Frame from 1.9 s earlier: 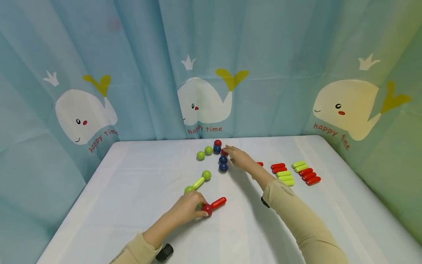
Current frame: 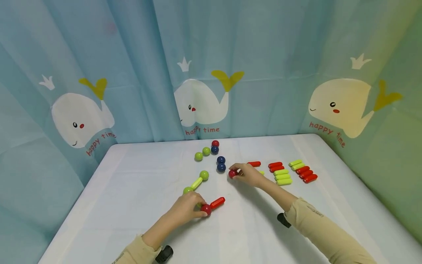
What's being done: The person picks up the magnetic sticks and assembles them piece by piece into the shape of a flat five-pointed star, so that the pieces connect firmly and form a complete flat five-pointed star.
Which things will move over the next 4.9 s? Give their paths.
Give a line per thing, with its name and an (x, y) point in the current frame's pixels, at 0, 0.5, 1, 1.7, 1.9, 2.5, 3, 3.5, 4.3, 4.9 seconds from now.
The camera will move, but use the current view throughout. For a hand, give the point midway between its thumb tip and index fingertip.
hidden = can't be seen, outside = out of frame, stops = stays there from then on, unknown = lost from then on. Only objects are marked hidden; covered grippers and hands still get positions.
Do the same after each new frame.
magnetic stick and ball assembly: (196, 186) (195, 185) (196, 186) (196, 187) (196, 186) (190, 200) (188, 192) (188, 196) stops
red magnetic ball: (233, 174) (230, 183) (226, 188) (227, 194) (227, 197) (220, 211) stops
left hand: (214, 211) (215, 210) (214, 212) (213, 213) (212, 213) (199, 211) (217, 211) (228, 212) (226, 214) (226, 215)
right hand: (240, 174) (238, 184) (234, 188) (234, 195) (234, 195) (237, 189) (250, 165) (259, 163) (259, 164) (252, 163)

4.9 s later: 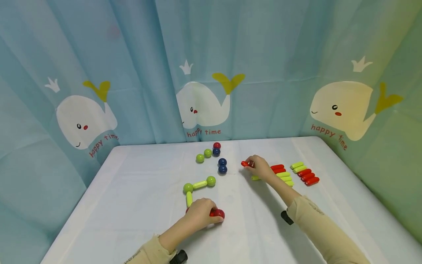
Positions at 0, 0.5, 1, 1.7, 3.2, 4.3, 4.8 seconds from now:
red magnetic stick: (247, 164) (240, 176) (232, 189) (226, 203) stops
right hand: (253, 166) (245, 172) (239, 185) (234, 199) (235, 175) (229, 170) (230, 172)

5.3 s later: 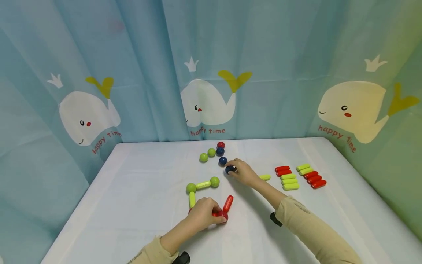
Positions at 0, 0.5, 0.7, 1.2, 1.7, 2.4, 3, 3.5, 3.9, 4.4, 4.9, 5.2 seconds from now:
blue magnetic ball: (230, 169) (231, 171) (231, 173) (234, 177) (234, 185) (233, 193) (232, 193) (232, 193) (233, 193) stops
blue magnetic ball: (223, 161) (212, 166) stops
left hand: (231, 219) (231, 220) (232, 220) (232, 220) (232, 220) (232, 219) (232, 215) (207, 188) (202, 190) stops
right hand: (235, 169) (239, 169) (240, 170) (242, 175) (242, 183) (239, 193) (238, 194) (238, 194) (239, 194) (244, 190) (267, 175) (269, 176)

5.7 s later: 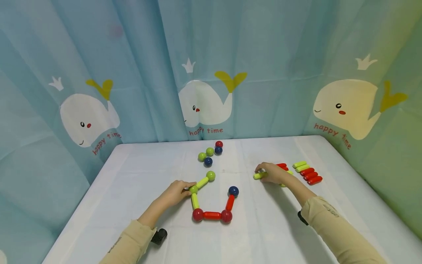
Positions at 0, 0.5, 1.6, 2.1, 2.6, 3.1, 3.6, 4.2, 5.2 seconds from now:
blue magnetic ball: (233, 191) (233, 191) (233, 191) (233, 191) (233, 191) (236, 190) (234, 190) (234, 187) (230, 184)
lime green magnetic stick: (260, 175) (258, 174) (228, 175) (226, 181) (225, 180) (225, 180) (224, 180) (224, 181) (220, 177)
left hand: (202, 189) (203, 189) (206, 198) (208, 201) (211, 199) (214, 199) (213, 198) (213, 198) (209, 196)
right hand: (266, 177) (266, 176) (235, 174) (234, 181) (233, 180) (233, 181) (232, 181) (238, 177) (281, 179)

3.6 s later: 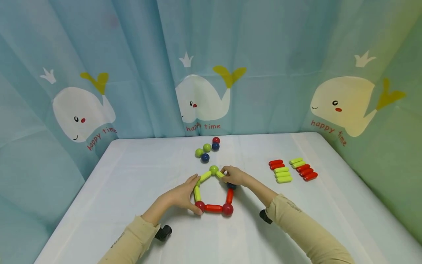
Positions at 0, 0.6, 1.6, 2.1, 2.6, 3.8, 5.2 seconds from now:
magnetic stick and ball assembly: (197, 194) (198, 194) (195, 192) (193, 193) (189, 192) (191, 176) (191, 178)
red magnetic ball: (228, 209) (228, 208) (225, 204) (223, 205) (209, 217) hidden hidden
red magnetic stick: (229, 197) (230, 194) (226, 191) (225, 192) (217, 205) (212, 195) (210, 201)
blue magnetic ball: (231, 186) (231, 183) (227, 180) (227, 181) (225, 194) (219, 193) (217, 200)
lime green magnetic stick: (222, 176) (222, 177) (217, 173) (217, 174) (219, 183) (219, 182) (220, 188)
lime green magnetic stick: (284, 179) (284, 179) (283, 179) (283, 179) (283, 179) (264, 183) (228, 197)
left hand: (210, 194) (210, 194) (206, 192) (205, 192) (199, 193) (228, 195) (226, 202)
right hand: (229, 178) (235, 173) (278, 175) (291, 180) (292, 181) (274, 185) (237, 198)

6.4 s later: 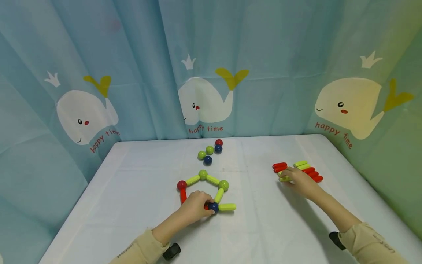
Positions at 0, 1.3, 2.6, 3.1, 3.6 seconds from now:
lime green magnetic stick: (285, 178) (276, 180) (231, 189) stops
right hand: (290, 182) (287, 183) (240, 189) (235, 188) (235, 187)

